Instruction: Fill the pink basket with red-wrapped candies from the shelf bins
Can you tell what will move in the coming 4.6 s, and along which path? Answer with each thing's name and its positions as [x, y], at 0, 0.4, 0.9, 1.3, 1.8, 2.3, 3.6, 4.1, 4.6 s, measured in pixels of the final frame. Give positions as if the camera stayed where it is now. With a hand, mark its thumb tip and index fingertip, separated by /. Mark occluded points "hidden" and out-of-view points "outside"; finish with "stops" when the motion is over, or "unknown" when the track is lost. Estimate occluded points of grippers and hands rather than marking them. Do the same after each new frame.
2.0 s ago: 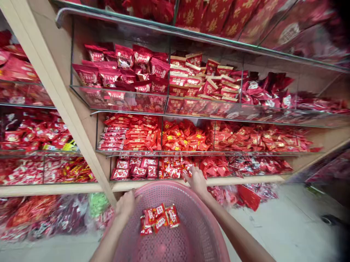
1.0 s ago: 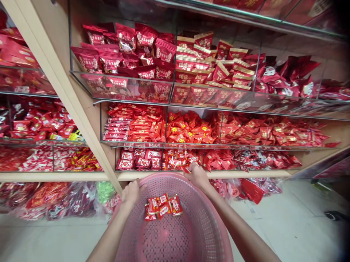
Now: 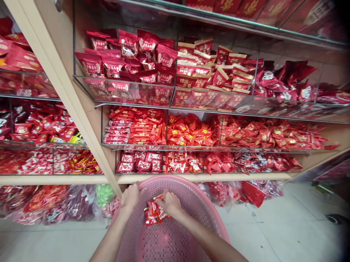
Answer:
pink plastic basket: [168, 226] [172, 228] [171, 228] [171, 227] [170, 227] [170, 226] [170, 227] [170, 226] [169, 219]
right hand: [159, 200]/[163, 196] [200, 162]/[201, 160] [201, 160]/[201, 161] [204, 157]/[203, 158] [200, 167]/[198, 170] [185, 172]/[186, 176] [181, 179]/[181, 182] [184, 176]/[184, 180] [188, 176]/[187, 179]

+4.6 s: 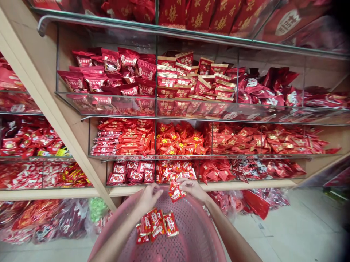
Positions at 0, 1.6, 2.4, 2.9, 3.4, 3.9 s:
red-wrapped candy: [176, 191] [179, 190] [176, 203] hidden hidden hidden
right hand: [181, 187]/[181, 190] [183, 186]/[183, 189] [184, 181]/[179, 183] [184, 180]/[180, 183] [186, 177]/[182, 181] [188, 174]/[186, 184]

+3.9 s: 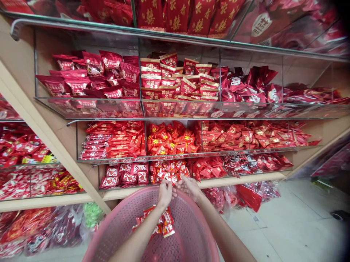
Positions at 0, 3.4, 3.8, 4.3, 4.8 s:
pink plastic basket: [154, 236] [149, 242] [150, 242] [151, 242] [154, 237]
red-wrapped candy: [171, 180] [154, 213] stops
left hand: [172, 180]/[171, 184] [125, 205]/[128, 210] [115, 216]/[115, 211] [117, 214]/[118, 212] [117, 217]/[118, 209]
right hand: [181, 174]/[179, 183] [157, 197]/[162, 203] [169, 179]/[171, 188] [172, 178]/[174, 184] [170, 170]/[171, 174]

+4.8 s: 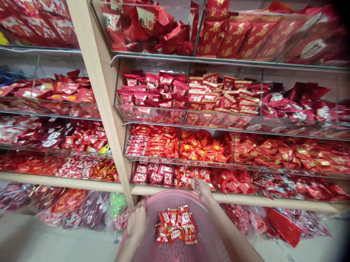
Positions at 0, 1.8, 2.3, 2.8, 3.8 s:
pink plastic basket: [176, 238] hidden [182, 254] stops
red-wrapped candy: hidden hidden [198, 188] [186, 213] hidden
right hand: [195, 175]/[195, 179] [207, 175]/[200, 168] [201, 191]/[195, 183] [193, 219]/[186, 208] [190, 221]/[181, 212]

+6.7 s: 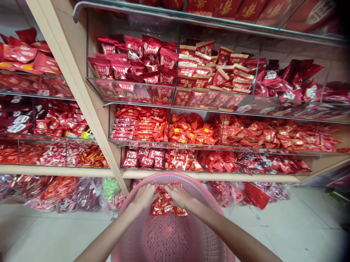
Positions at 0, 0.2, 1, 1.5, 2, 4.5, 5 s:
red-wrapped candy: hidden hidden [192, 161] [183, 173] hidden hidden hidden
red-wrapped candy: hidden hidden hidden hidden hidden [195, 166] [186, 170]
right hand: [172, 203]/[164, 190] [169, 202]/[162, 190] [195, 163]/[196, 158] [185, 179]/[183, 167] unknown

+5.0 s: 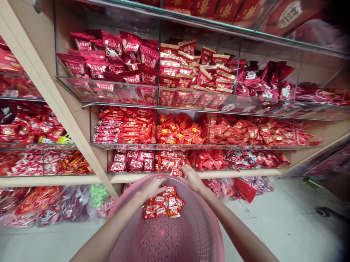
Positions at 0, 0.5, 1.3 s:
red-wrapped candy: [177, 172] [168, 178] [154, 189]
left hand: [165, 189]/[167, 181] [138, 186]/[141, 185] [142, 188]/[145, 190]

